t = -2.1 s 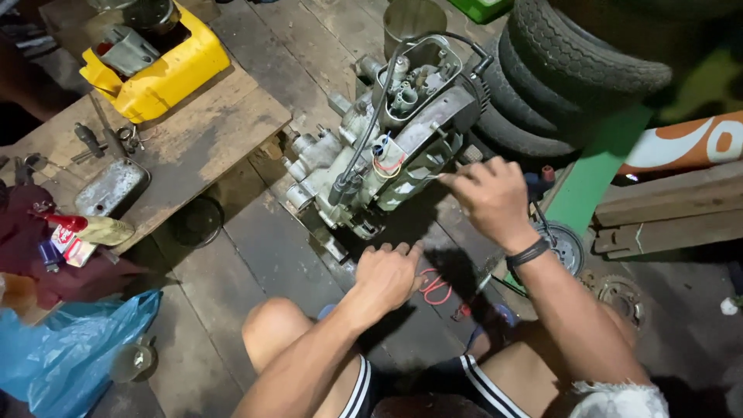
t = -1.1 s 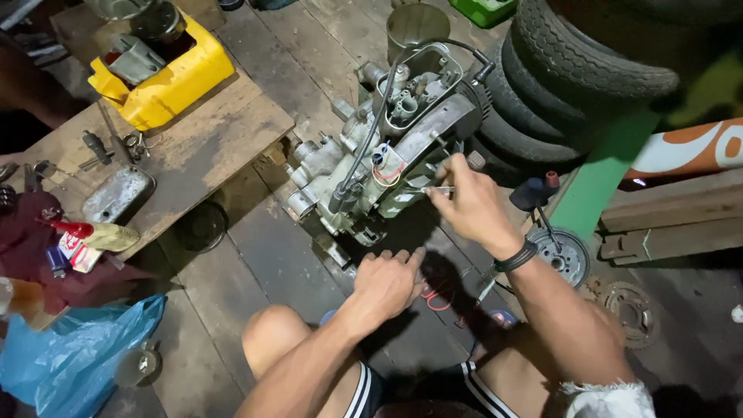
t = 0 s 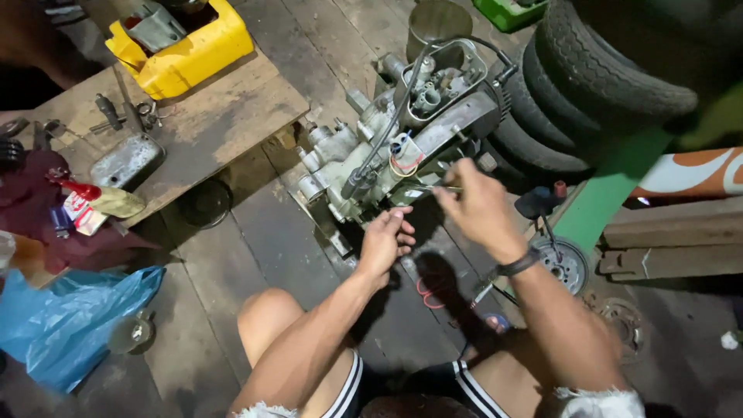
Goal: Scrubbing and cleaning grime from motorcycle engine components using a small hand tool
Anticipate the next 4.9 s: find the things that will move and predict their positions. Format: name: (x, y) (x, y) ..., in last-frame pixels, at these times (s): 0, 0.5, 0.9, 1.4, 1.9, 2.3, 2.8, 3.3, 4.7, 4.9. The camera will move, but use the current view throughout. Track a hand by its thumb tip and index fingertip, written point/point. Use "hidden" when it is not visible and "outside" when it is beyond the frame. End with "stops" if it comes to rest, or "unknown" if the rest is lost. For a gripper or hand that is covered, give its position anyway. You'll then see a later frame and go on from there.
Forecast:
small metal hand tool: (439, 189) (433, 193) (455, 180) (448, 186) (430, 192) (455, 183) (430, 188) (455, 181) (467, 195) (458, 197)
left hand: (397, 215)/(410, 210) (401, 217)/(409, 210) (408, 221)/(404, 208) (409, 225)/(402, 209) (410, 226)/(403, 209) (411, 227)/(402, 209) (410, 230)/(401, 208) (406, 229)/(401, 209) (409, 221)/(401, 200) (412, 219)/(404, 199)
right hand: (437, 194)/(450, 181) (435, 198)/(450, 192) (455, 184)/(469, 182) (443, 190)/(456, 183) (427, 197)/(438, 189) (458, 187)/(468, 183) (432, 193)/(441, 189) (453, 185)/(465, 182) (475, 204)/(483, 196) (471, 202)/(472, 197)

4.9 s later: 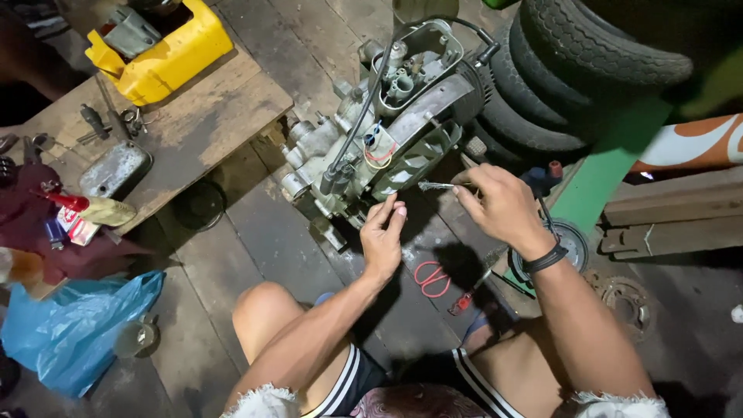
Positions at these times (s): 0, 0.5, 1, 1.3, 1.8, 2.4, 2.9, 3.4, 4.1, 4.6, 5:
small metal hand tool: (446, 186) (441, 188) (412, 187) (435, 175) (421, 180) (416, 181) (421, 177) (414, 185) (493, 163) (436, 171) (435, 170)
left hand: (404, 212)/(395, 192) (403, 213)/(395, 194) (405, 218)/(396, 196) (391, 217)/(380, 202) (386, 215)/(384, 203) (384, 214)/(382, 201) (385, 216)/(382, 202) (386, 218)/(383, 202) (388, 213)/(385, 199) stops
right hand: (460, 190)/(461, 184) (453, 192)/(454, 183) (426, 190)/(427, 188) (447, 178)/(453, 178) (435, 178)/(434, 177) (428, 179)/(428, 178) (433, 174)/(435, 174) (428, 186)/(431, 188) (505, 172)/(517, 172) (449, 179)/(448, 169) (443, 180)/(452, 176)

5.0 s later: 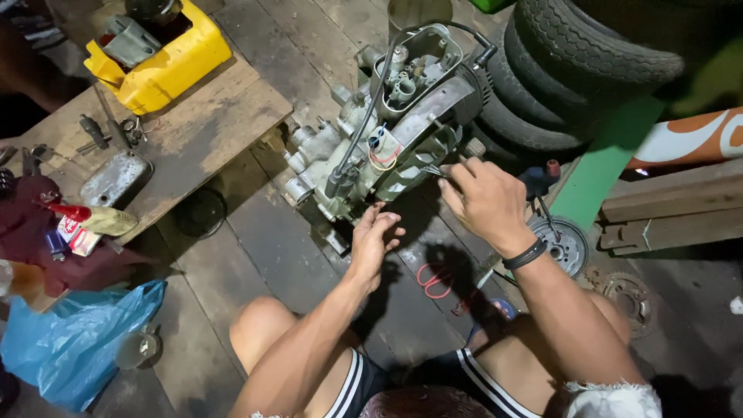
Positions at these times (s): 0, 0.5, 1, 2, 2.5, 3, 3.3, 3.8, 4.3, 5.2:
small metal hand tool: (435, 172) (434, 172) (454, 165) (431, 170) (464, 167) (438, 172) (430, 168) (441, 164) stops
right hand: (443, 182)/(453, 178) (442, 179)/(457, 179) (462, 173)/(477, 173) (438, 174)/(443, 179) (466, 177)/(477, 169) (446, 181)/(446, 174) (436, 179)/(442, 171) (446, 172)/(454, 176) (442, 174)/(448, 168) (439, 172)/(444, 168)

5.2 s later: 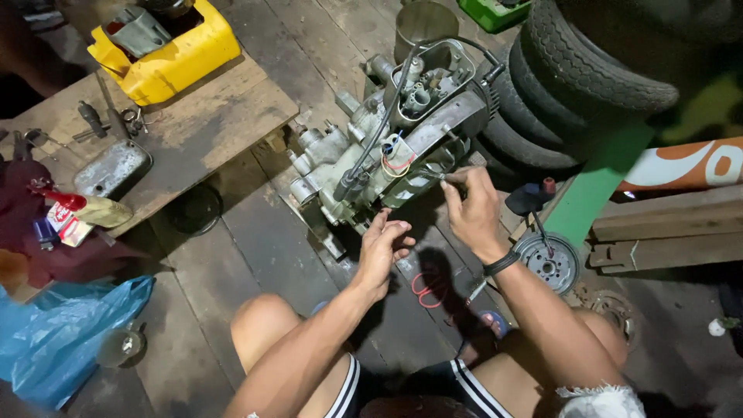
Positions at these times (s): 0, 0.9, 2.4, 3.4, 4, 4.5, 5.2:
small metal hand tool: (442, 178) (444, 183) (435, 178) (467, 173) (444, 185) (415, 190) (434, 194)
left hand: (405, 224)/(389, 211) (405, 225)/(390, 212) (406, 227)/(388, 212) (423, 255)/(424, 231) (444, 288)/(446, 266) stops
right hand: (445, 182)/(449, 179) (450, 187)/(451, 181) (440, 185)/(444, 185) (478, 187)/(486, 184) (456, 193)/(462, 194) (427, 196)/(431, 198) (448, 198)/(453, 204)

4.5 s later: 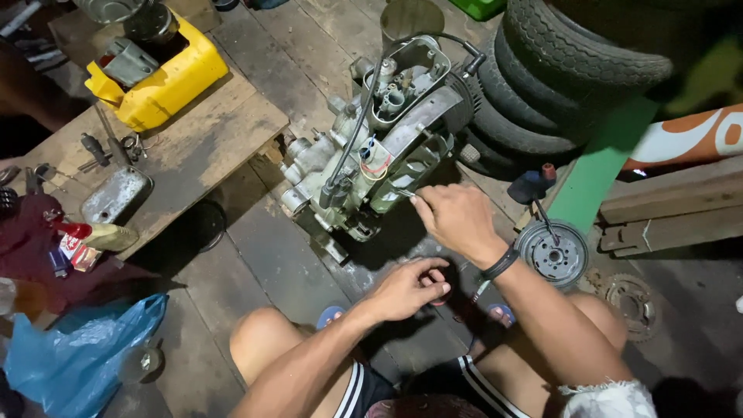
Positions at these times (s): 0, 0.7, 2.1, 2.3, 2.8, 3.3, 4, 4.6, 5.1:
small metal hand tool: (406, 194) (425, 197) (429, 201) (430, 198) (433, 180) (428, 186) stops
right hand: (419, 199)/(424, 201) (439, 200)/(446, 205) (440, 205)/(443, 204) (437, 201)/(444, 200) (437, 186)/(438, 180) (429, 187)/(436, 185) (423, 189)/(427, 190) (423, 190)/(433, 203) (426, 190)/(431, 189)

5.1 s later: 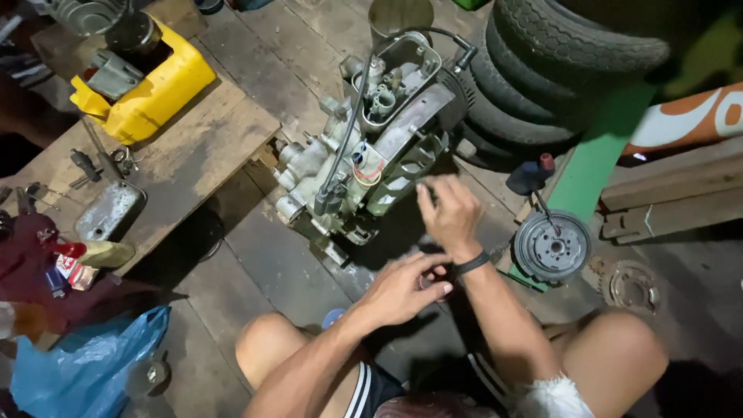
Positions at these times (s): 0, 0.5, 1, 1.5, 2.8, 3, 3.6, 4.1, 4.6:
small metal hand tool: (423, 182) (426, 176) (424, 176) (429, 172) (431, 173) (429, 170) (430, 171) (434, 168) (512, 152)
left hand: (443, 291)/(447, 263) (397, 224)/(396, 215) (383, 203)/(393, 202) (383, 202)/(393, 201) (385, 203)/(396, 199) (386, 203)/(395, 199) (385, 205)/(394, 201) (385, 205)/(394, 202) (439, 252)/(440, 237)
right hand: (421, 185)/(426, 184) (425, 179)/(428, 176) (422, 181)/(427, 179) (428, 177)/(432, 177) (425, 174)/(429, 173) (424, 177)/(427, 175) (428, 178)/(433, 176) (430, 173)/(435, 173) (511, 166)/(514, 149)

